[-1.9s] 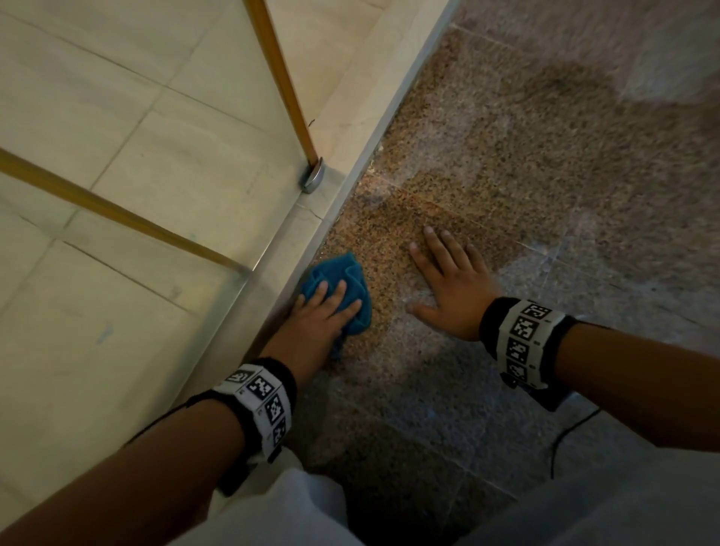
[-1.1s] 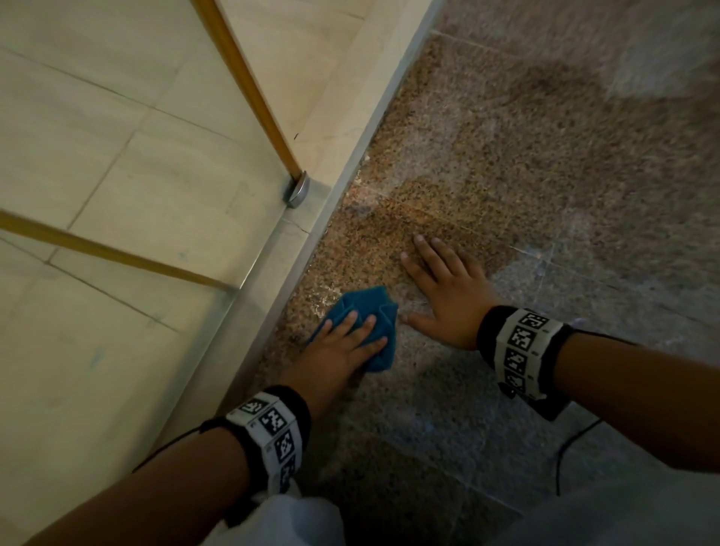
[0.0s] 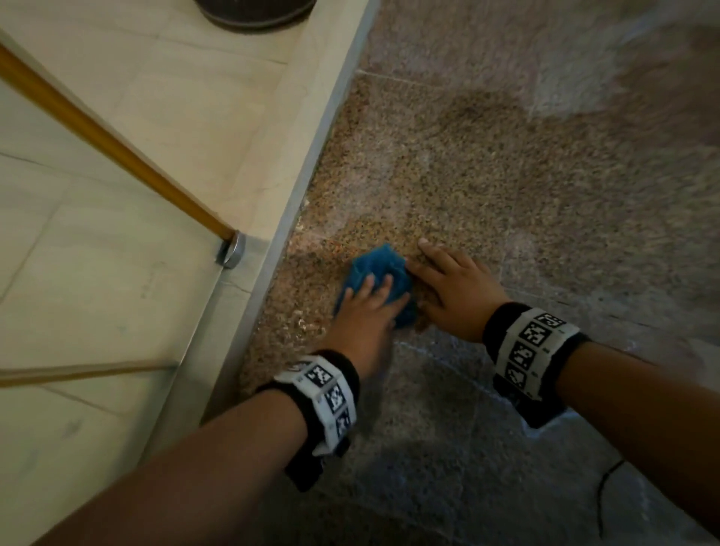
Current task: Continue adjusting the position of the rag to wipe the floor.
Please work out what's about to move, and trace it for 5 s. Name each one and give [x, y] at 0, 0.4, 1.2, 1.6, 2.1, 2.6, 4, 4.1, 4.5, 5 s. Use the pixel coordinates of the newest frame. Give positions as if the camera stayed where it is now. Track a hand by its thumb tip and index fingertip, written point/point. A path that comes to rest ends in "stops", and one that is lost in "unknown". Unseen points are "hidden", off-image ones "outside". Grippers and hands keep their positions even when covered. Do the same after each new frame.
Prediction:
blue cleaning rag: [378, 281] [377, 299] [393, 312] [402, 308] [344, 375] [343, 420] [414, 358] [439, 322] [427, 324] [482, 269]
left hand: [391, 314]/[409, 283] [349, 365]/[341, 273] [336, 390]/[343, 285] [330, 405]/[332, 287] [324, 393]/[333, 288] [319, 402]/[333, 289] [368, 411]/[379, 297] stops
right hand: [417, 298]/[404, 254] [368, 320]/[355, 284] [372, 341]/[367, 310] [388, 331]/[376, 301] [357, 419]/[331, 400] [376, 470]/[347, 467] [425, 393]/[408, 379] [448, 340]/[430, 325] [436, 357]/[420, 333] [484, 294]/[476, 257]

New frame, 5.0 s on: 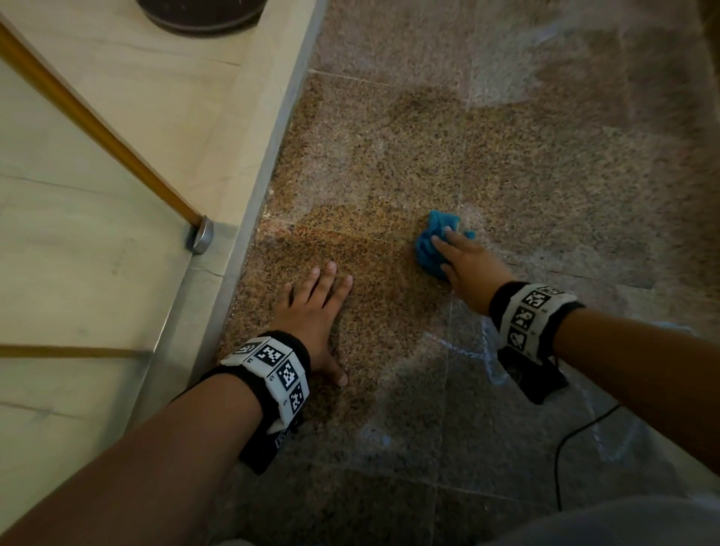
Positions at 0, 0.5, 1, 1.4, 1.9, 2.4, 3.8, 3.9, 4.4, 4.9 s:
blue cleaning rag: [439, 241] [437, 252] [424, 271] [412, 272] [416, 267] [390, 303] [363, 411] [369, 446] [380, 382] [381, 404]
left hand: [347, 383]/[348, 274] [347, 384]/[348, 274] [347, 384]/[348, 274] [346, 384]/[348, 274] [346, 384]/[347, 274] [346, 383]/[347, 274] [329, 409]/[351, 295] stops
right hand: [443, 263]/[433, 231] [440, 274]/[433, 241] [440, 287]/[412, 268] [421, 283]/[403, 266] [432, 281]/[413, 265] [404, 311]/[386, 299] [393, 434]/[368, 426] [398, 449]/[375, 455] [402, 430]/[379, 401] [403, 437]/[379, 423]

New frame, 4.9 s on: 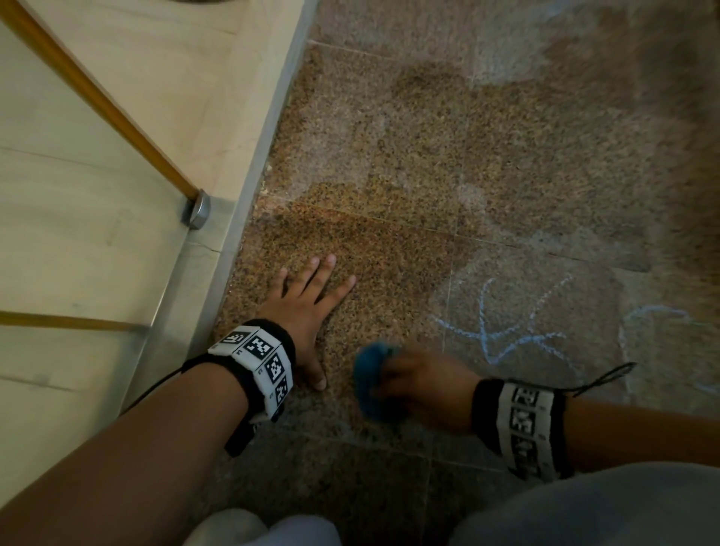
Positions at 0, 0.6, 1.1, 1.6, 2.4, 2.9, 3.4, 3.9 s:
blue cleaning rag: [378, 381] [403, 320] [413, 320] [428, 297] [455, 253] [457, 275] [453, 275] [462, 275]
left hand: [327, 388]/[351, 273] [366, 349]/[368, 249] [396, 334]/[396, 239] [382, 325]/[400, 243] [410, 334]/[403, 238] [425, 342]/[422, 243] stops
right hand: [399, 413]/[375, 399] [424, 342]/[397, 329] [433, 342]/[408, 336] [442, 314]/[420, 292] [457, 276]/[439, 248] [468, 299]/[447, 275] [459, 315]/[438, 272] [478, 293]/[455, 276]

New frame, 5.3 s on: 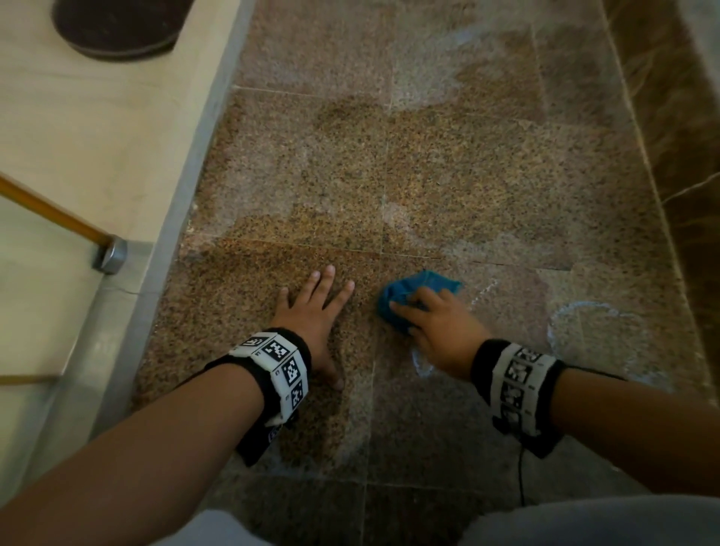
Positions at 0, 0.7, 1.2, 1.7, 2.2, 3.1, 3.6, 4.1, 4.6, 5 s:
blue cleaning rag: [412, 297] [385, 346] [359, 348] [352, 374] [379, 282] [371, 262] [399, 215] [403, 207] [406, 220] [386, 287]
left hand: [341, 386]/[348, 282] [341, 386]/[348, 282] [311, 399]/[323, 291] [314, 398]/[324, 289] [335, 334]/[323, 253] [349, 346]/[335, 254] stops
right hand: [409, 322]/[390, 295] [404, 385]/[377, 367] [371, 373]/[341, 351] [381, 411]/[344, 396] [390, 294]/[379, 267] [371, 287]/[356, 260] [401, 231]/[392, 212] [408, 217]/[403, 193] [420, 232]/[402, 215] [403, 295]/[384, 280]

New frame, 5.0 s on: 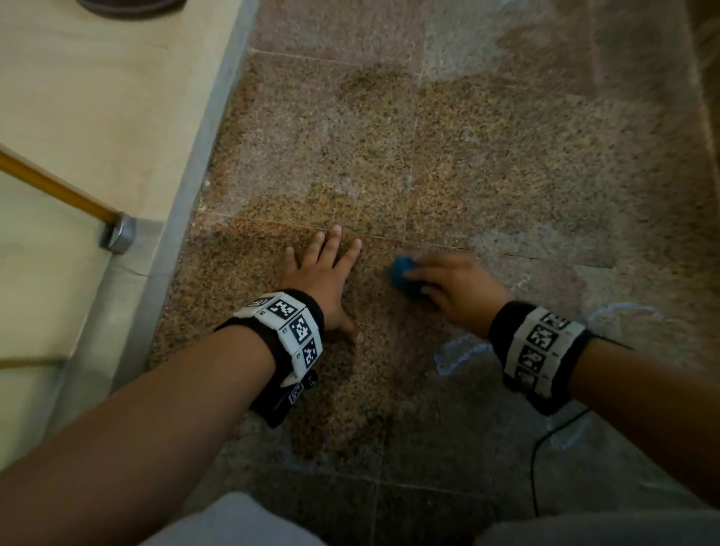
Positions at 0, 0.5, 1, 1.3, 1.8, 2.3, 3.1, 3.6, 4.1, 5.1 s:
blue cleaning rag: [407, 277] [430, 298] [443, 315] [431, 322] [451, 292] [439, 322] [421, 342] [417, 375] [412, 427] [421, 403]
left hand: [364, 341]/[357, 238] [385, 385]/[392, 275] [370, 385]/[383, 283] [388, 382]/[391, 278] [390, 376]/[393, 270] [377, 388]/[390, 275] [374, 401]/[389, 286] [374, 401]/[389, 286] [375, 401]/[390, 286] [385, 390]/[390, 285]
right hand: [425, 286]/[405, 270] [449, 312]/[424, 290] [460, 318]/[428, 295] [448, 334]/[416, 310] [469, 307]/[442, 282] [456, 354]/[432, 325] [435, 366]/[411, 338] [437, 402]/[409, 375] [425, 455]/[399, 436] [442, 424]/[413, 409]

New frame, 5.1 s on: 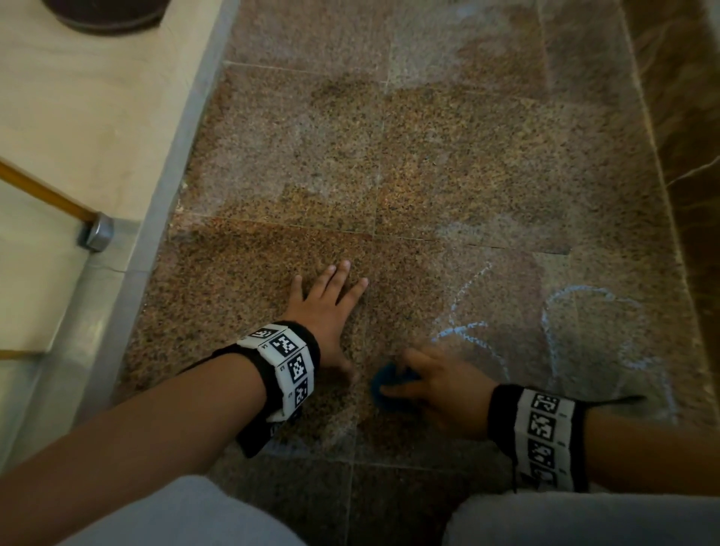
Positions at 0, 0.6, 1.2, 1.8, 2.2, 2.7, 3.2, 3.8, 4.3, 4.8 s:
blue cleaning rag: [394, 387] [439, 259] [411, 264] [454, 233] [452, 249] [484, 237] [471, 266] [421, 329] [408, 364] [455, 324]
left hand: [359, 377]/[362, 277] [388, 330]/[374, 237] [387, 334]/[374, 240] [387, 334]/[375, 238] [386, 334]/[375, 239] [384, 344]/[377, 248] [380, 374]/[382, 274] stops
right hand: [414, 406]/[386, 393] [452, 271]/[434, 249] [422, 276]/[407, 255] [464, 242]/[451, 222] [467, 258]/[449, 243] [489, 245]/[479, 225] [476, 271]/[466, 248] [436, 347]/[412, 332] [431, 381]/[402, 370] [468, 336]/[450, 313]

